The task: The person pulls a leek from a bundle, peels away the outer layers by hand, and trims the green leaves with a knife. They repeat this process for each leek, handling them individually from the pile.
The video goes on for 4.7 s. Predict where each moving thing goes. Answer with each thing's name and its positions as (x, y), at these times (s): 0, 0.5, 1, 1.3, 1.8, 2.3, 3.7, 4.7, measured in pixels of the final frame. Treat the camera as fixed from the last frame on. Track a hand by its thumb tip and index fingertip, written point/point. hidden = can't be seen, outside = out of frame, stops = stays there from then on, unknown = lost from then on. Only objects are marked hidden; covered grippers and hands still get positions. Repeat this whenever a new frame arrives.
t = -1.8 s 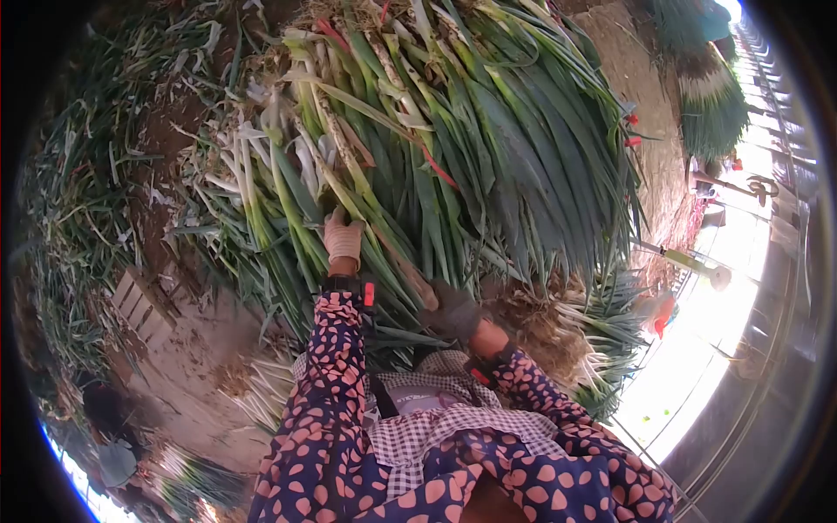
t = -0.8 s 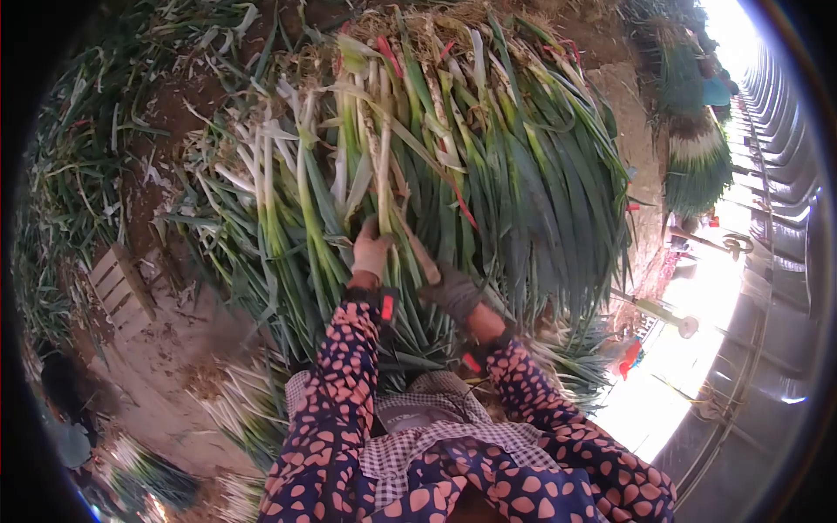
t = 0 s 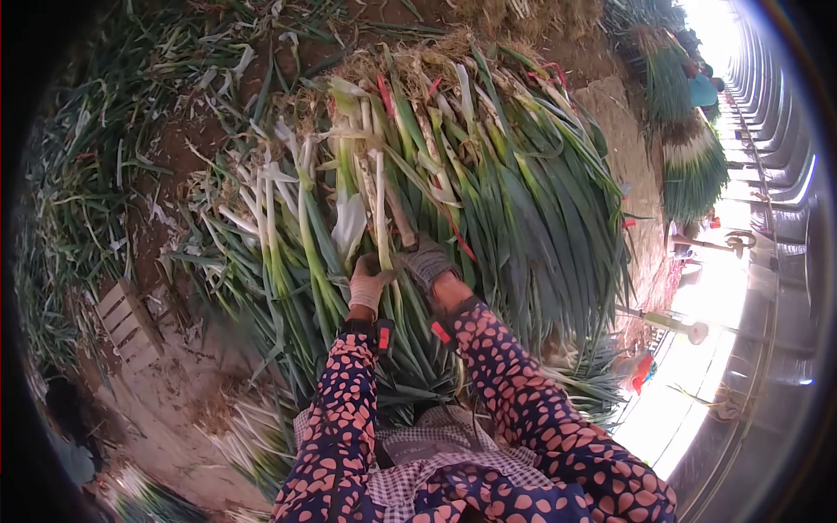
knife with wooden handle: (399, 218) (413, 333) (418, 281) (434, 297) (432, 295) (445, 284) (406, 223) (504, 335)
leek: (383, 251) (379, 272) (296, 279) hidden hidden hidden hidden hidden
leek: hidden (387, 230) (387, 230) (387, 230) (385, 243) (406, 207) (382, 232) hidden
left hand: (393, 271)/(380, 256) (370, 267)/(366, 251) (315, 281)/(303, 273) (401, 246)/(392, 226) (398, 254)/(380, 244) (401, 224)/(390, 214) (403, 252)/(382, 226) (457, 209)/(458, 193)
right hand: (394, 257)/(412, 240) (412, 366)/(425, 343) (415, 317)/(427, 295) (431, 336)/(445, 317) (439, 336)/(446, 311) (444, 325)/(455, 300) (411, 259)/(427, 242) (495, 370)/(501, 354)

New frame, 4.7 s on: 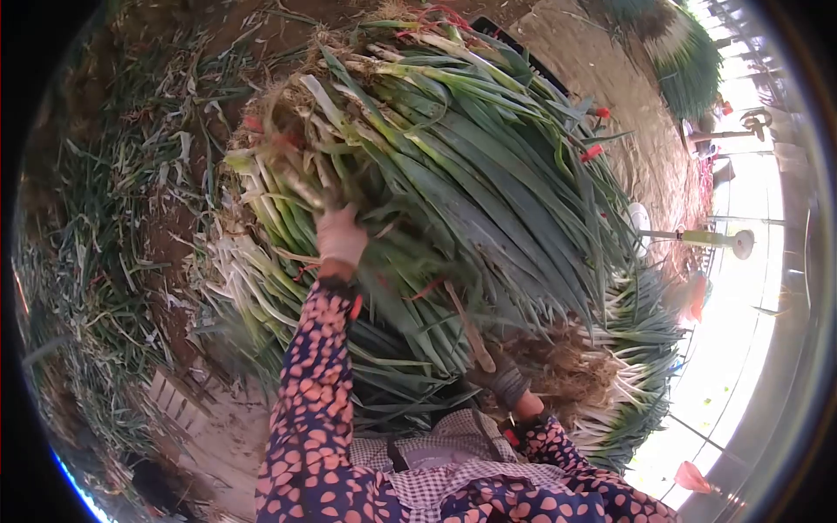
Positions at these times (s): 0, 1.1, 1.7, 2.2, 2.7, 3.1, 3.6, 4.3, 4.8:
knife with wooden handle: (472, 335) (366, 335) (332, 285) (308, 273) (316, 291) (432, 355) (454, 342) (377, 359) (324, 309)
leek: (320, 203) (331, 288) (329, 307) (326, 312) (319, 321) (282, 327) stops
leek: hidden hidden hidden hidden hidden (329, 258) (339, 273) (338, 319) (336, 312)
left hand: (358, 225)/(356, 207) (332, 308)/(336, 298) (330, 328)/(336, 321) (327, 335)/(334, 328) (319, 348)/(317, 336) (337, 307)/(334, 288) (365, 302)/(365, 294) (362, 340)/(343, 321) (359, 335)/(350, 321)
right hand: (465, 377)/(477, 354) (376, 374)/(387, 346) (339, 322)/(350, 297) (307, 294)/(323, 276) (330, 314)/(336, 289) (432, 387)/(445, 364) (453, 382)/(466, 355) (387, 389)/(398, 364) (334, 339)/(344, 314)

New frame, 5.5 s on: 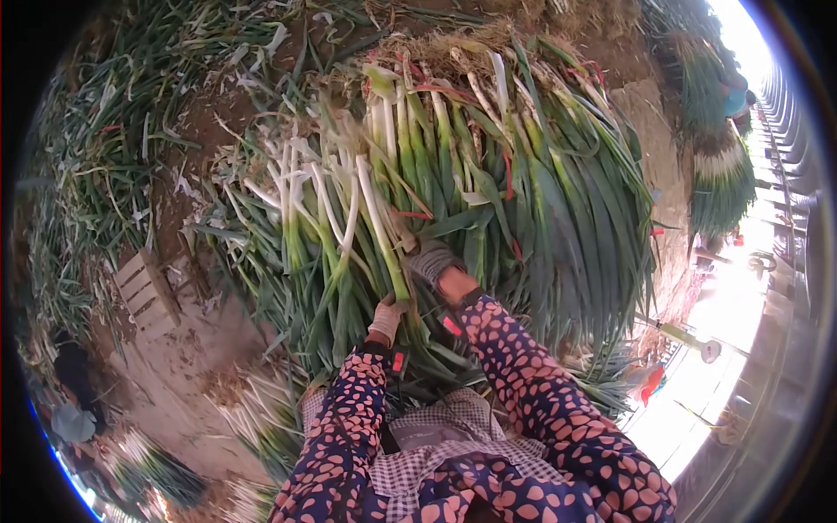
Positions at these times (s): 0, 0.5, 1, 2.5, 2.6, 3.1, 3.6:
knife with wooden handle: (403, 234) (432, 317) (476, 309) (458, 306) (448, 295) (389, 204) (391, 204)
leek: (395, 272) (389, 251) (362, 247) hidden hidden hidden hidden
leek: hidden hidden hidden (404, 240) (403, 238) (392, 232) (385, 238)
left hand: (408, 304)/(406, 291) (408, 290)/(405, 267) (368, 290)/(351, 269) (415, 254)/(400, 242) (411, 253)/(398, 244) (410, 254)/(400, 241) (400, 262)/(386, 250)
right hand: (399, 259)/(408, 243) (437, 349)/(447, 322) (467, 346)/(476, 327) (460, 337)/(472, 314) (453, 329)/(465, 306) (396, 238)/(411, 218) (390, 234)/(408, 217)

